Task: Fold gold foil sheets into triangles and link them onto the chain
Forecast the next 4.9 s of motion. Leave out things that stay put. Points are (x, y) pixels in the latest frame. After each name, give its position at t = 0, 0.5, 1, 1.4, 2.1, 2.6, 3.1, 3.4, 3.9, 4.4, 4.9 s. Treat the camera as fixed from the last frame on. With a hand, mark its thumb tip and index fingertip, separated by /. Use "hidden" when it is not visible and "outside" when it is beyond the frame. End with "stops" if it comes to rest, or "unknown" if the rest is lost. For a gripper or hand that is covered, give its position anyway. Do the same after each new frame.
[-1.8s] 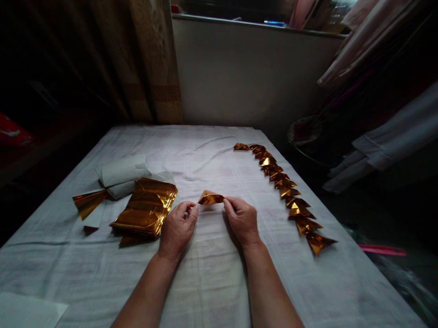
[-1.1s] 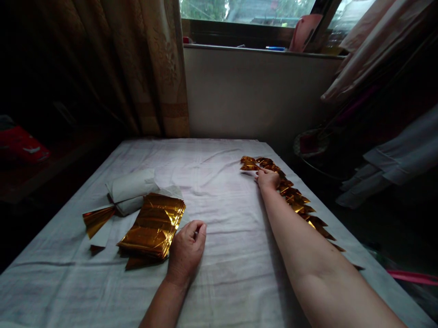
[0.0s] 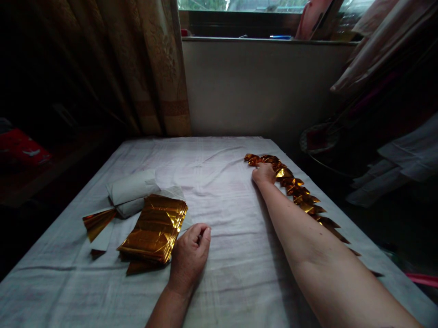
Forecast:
gold foil sheet with white back: (155, 228) (155, 228) (155, 228) (153, 225) (189, 183) (212, 242) (236, 262) (243, 247) (241, 245) (236, 249) (226, 244)
left hand: (207, 229)/(209, 234) (207, 229)/(210, 234) (197, 232)/(196, 257) (187, 233)/(194, 255) (189, 233)/(195, 255) (183, 231)/(197, 229) (220, 250)/(234, 256) (227, 249)/(226, 223) (230, 252)/(236, 244) (224, 243)/(224, 226) (217, 234)/(212, 226)
right hand: (256, 171)/(255, 165) (252, 173)/(248, 167) (201, 195)/(199, 191) (176, 205)/(176, 204) (211, 177)/(206, 176) (239, 253)/(229, 249) (263, 272)/(253, 271) (262, 241)/(254, 241) (252, 236)/(250, 227) (249, 241)/(248, 239) (235, 238)/(233, 220)

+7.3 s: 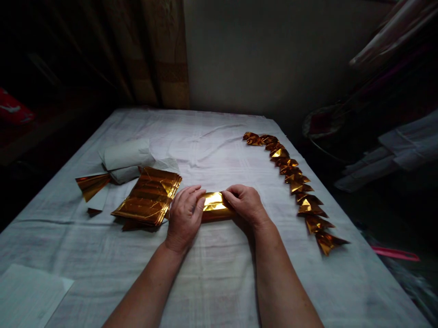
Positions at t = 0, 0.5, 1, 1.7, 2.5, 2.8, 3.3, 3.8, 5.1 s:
gold foil sheet with white back: (213, 204) (216, 206) (215, 207) (217, 206) (217, 206) (217, 205) (216, 206) (218, 207) (224, 199)
left hand: (203, 200)/(207, 194) (214, 213)/(218, 213) (203, 205)/(214, 200) (210, 209)/(214, 202) (207, 218)/(215, 201) (205, 219)/(214, 199) (202, 220)/(214, 197) (201, 220)/(213, 196) (207, 213)/(213, 202)
right hand: (224, 192)/(223, 201) (225, 192)/(224, 195) (228, 193)/(227, 195) (219, 214)/(228, 184) (235, 210)/(236, 187) (224, 211)/(233, 186) (231, 209)/(241, 185) (239, 204)/(236, 207) (213, 211)/(206, 209)

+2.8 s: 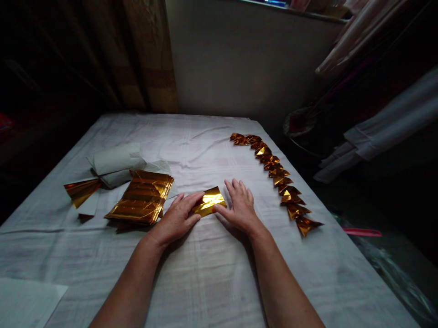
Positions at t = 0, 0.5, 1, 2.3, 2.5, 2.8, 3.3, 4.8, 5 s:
gold foil sheet with white back: (209, 201) (208, 202) (210, 202) (214, 194) (213, 194) (215, 197) (212, 198) stops
left hand: (198, 215)/(206, 195) (196, 216)/(206, 194) (195, 216)/(205, 193) (199, 209)/(205, 198) (202, 210)/(206, 205) (203, 206)/(205, 207) (201, 205)/(202, 204) (222, 222)/(224, 205) (219, 219)/(221, 206)
right hand: (215, 207)/(223, 183) (223, 204)/(230, 182) (229, 199)/(227, 202) (205, 206)/(198, 205) (212, 207)/(207, 205) (229, 205)/(224, 204) (227, 199)/(228, 205) (223, 198)/(225, 197) (225, 197)/(224, 197)

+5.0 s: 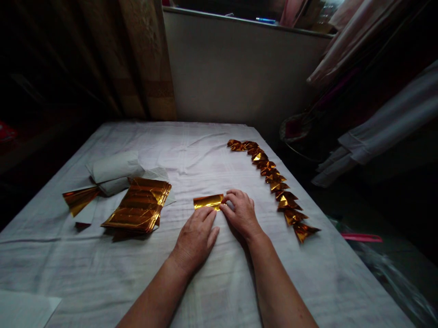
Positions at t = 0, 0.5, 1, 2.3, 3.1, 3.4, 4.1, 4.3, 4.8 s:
gold foil sheet with white back: (209, 202) (209, 204) (210, 203) (210, 203) (211, 205) (212, 199) (204, 211) (202, 214) (205, 248)
left hand: (216, 226)/(218, 212) (202, 218)/(205, 218) (200, 217)/(204, 218) (196, 223)/(204, 217) (194, 216)/(198, 210) (195, 210)/(193, 196) (194, 202)/(193, 199) (193, 202)/(192, 200) (203, 226)/(205, 199)
right hand: (222, 204)/(221, 203) (222, 204)/(222, 203) (218, 206)/(229, 188) (225, 204)/(227, 192) (225, 205)/(226, 205) (226, 202)/(230, 206) (218, 210)/(219, 207) (225, 198)/(221, 189) (211, 220)/(202, 215)

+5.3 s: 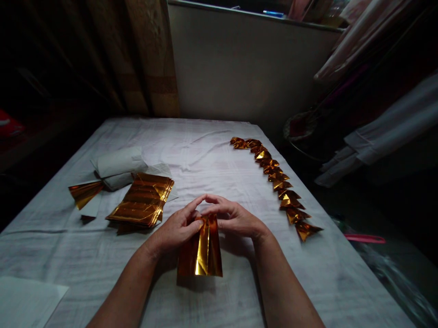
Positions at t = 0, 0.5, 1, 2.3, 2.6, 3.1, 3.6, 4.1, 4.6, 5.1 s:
gold foil sheet with white back: (202, 247) (204, 188) (202, 201) (202, 199) (201, 199) (202, 199) (202, 201) (202, 195) (208, 208) (211, 206)
left hand: (202, 224)/(206, 196) (184, 198)/(181, 180) (199, 215)/(203, 214) (194, 209)/(192, 207) (196, 209)/(192, 208) (195, 210)/(192, 204) (191, 215)/(189, 210) (192, 207)/(192, 206) (194, 200)/(189, 183) (213, 230)/(217, 212)
right hand: (209, 224)/(201, 215) (223, 193)/(218, 192) (219, 210)/(215, 208) (205, 208)/(212, 196) (218, 204)/(222, 193) (218, 204)/(221, 194) (216, 210)/(215, 193) (218, 203)/(215, 201) (220, 196)/(219, 201) (224, 196)/(220, 191)

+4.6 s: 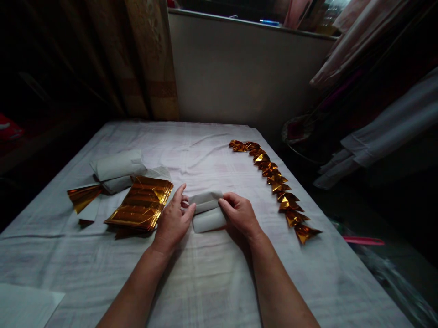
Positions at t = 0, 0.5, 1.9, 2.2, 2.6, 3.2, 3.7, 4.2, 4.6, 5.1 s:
left hand: (193, 204)/(188, 186) (212, 234)/(216, 215) (202, 215)/(208, 209) (202, 214)/(208, 213) (201, 215)/(209, 216) (202, 223)/(205, 215) (213, 237)/(210, 213) (211, 240)/(210, 214) (209, 242)/(208, 214) (208, 243)/(206, 214)
right hand: (220, 199)/(218, 205) (223, 199)/(220, 194) (219, 203)/(220, 207) (219, 203)/(218, 205) (218, 203)/(219, 206) (218, 203)/(219, 206) (218, 203)/(219, 206) (209, 206)/(219, 190) (208, 208)/(219, 190) (213, 210)/(222, 189)

